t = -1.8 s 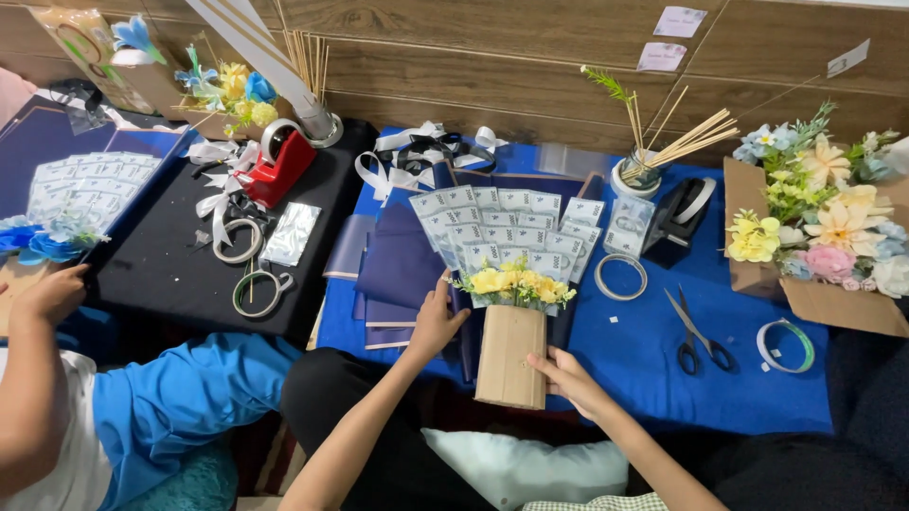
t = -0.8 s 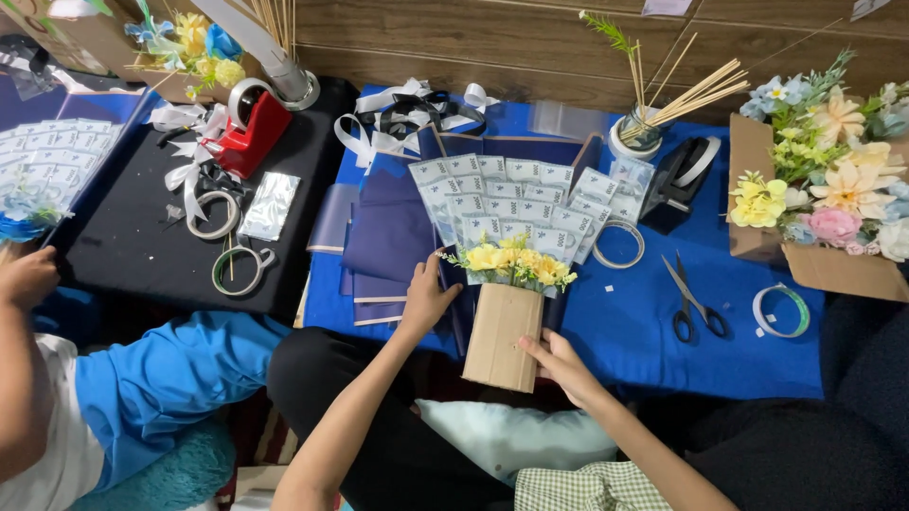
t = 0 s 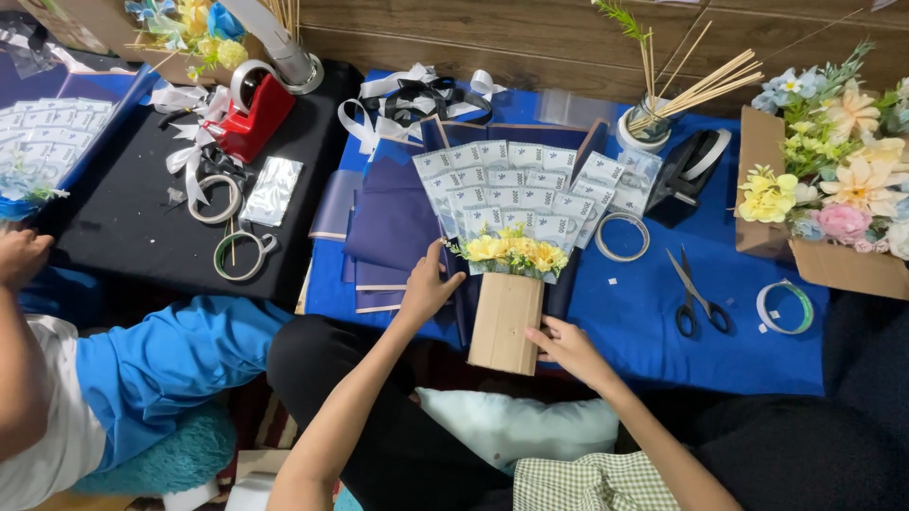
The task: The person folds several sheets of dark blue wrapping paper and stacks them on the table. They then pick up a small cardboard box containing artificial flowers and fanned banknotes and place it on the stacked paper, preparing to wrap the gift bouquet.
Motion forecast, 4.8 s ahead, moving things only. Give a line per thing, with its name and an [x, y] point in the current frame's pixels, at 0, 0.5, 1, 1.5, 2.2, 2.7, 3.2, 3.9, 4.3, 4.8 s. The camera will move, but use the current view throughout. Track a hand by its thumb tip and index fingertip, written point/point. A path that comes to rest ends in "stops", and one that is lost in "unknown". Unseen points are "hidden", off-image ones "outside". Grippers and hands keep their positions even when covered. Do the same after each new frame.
left hand: [463, 274]/[443, 241] [463, 309]/[439, 267] [466, 303]/[454, 297] [462, 296]/[448, 287] [473, 305]/[462, 298] [471, 300]/[462, 291] [482, 307]/[467, 289] stops
right hand: [519, 327]/[531, 317] [491, 368]/[487, 324] [488, 374]/[484, 328] [489, 372]/[483, 327] [490, 374]/[485, 328] [490, 375]/[484, 327] [489, 373]/[484, 327] [560, 311]/[567, 324] [548, 320]/[553, 328] [538, 325]/[545, 323]

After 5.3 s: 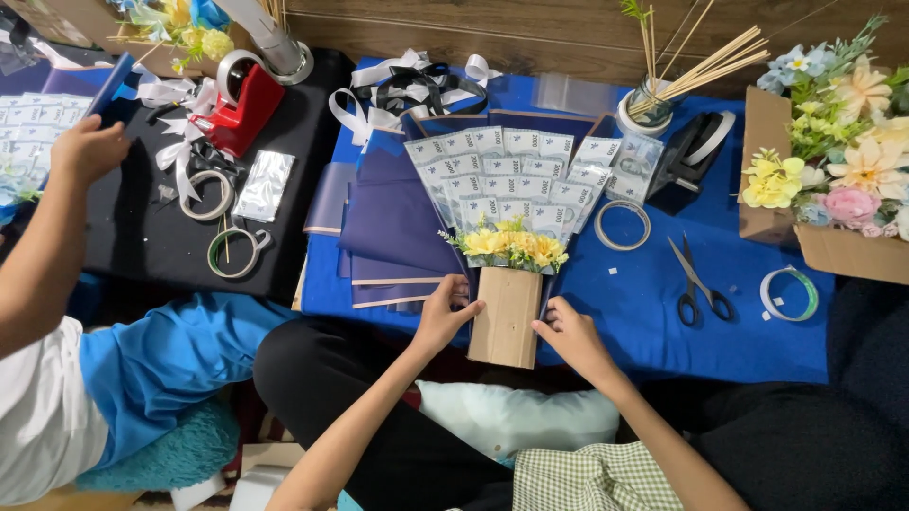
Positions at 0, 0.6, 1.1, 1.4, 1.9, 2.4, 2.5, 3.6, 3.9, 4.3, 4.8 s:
left hand: [482, 301]/[467, 283] [482, 300]/[467, 283] [482, 300]/[468, 282] [482, 301]/[467, 282] [483, 301]/[469, 282] [483, 300]/[470, 283] [484, 301]/[470, 283] [483, 300]/[476, 293] [483, 294]/[471, 290] [488, 297]/[453, 250] [499, 310]/[490, 272]

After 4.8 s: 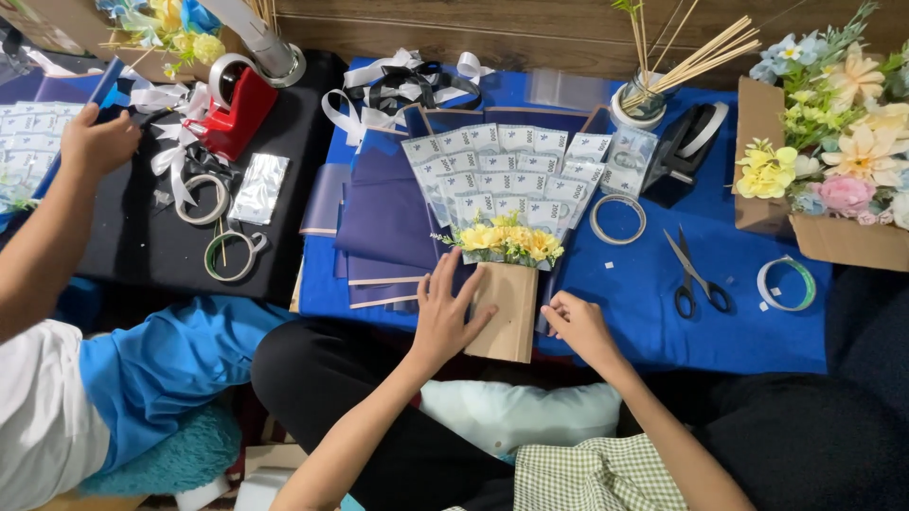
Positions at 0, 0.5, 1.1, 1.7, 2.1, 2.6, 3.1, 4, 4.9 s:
left hand: [494, 307]/[485, 269] [515, 366]/[532, 306] [513, 361]/[531, 303] [515, 360]/[528, 301] [514, 361]/[527, 300] [512, 361]/[527, 301] [521, 372]/[528, 300] [460, 292]/[433, 249] [459, 289]/[425, 242]
right hand: [545, 311]/[549, 315] [546, 312]/[549, 317] [540, 311]/[545, 318] [529, 310]/[536, 312] [528, 311]/[535, 312] [522, 314]/[532, 315] [548, 299]/[561, 299] [519, 288]/[535, 281] [514, 296]/[518, 281]

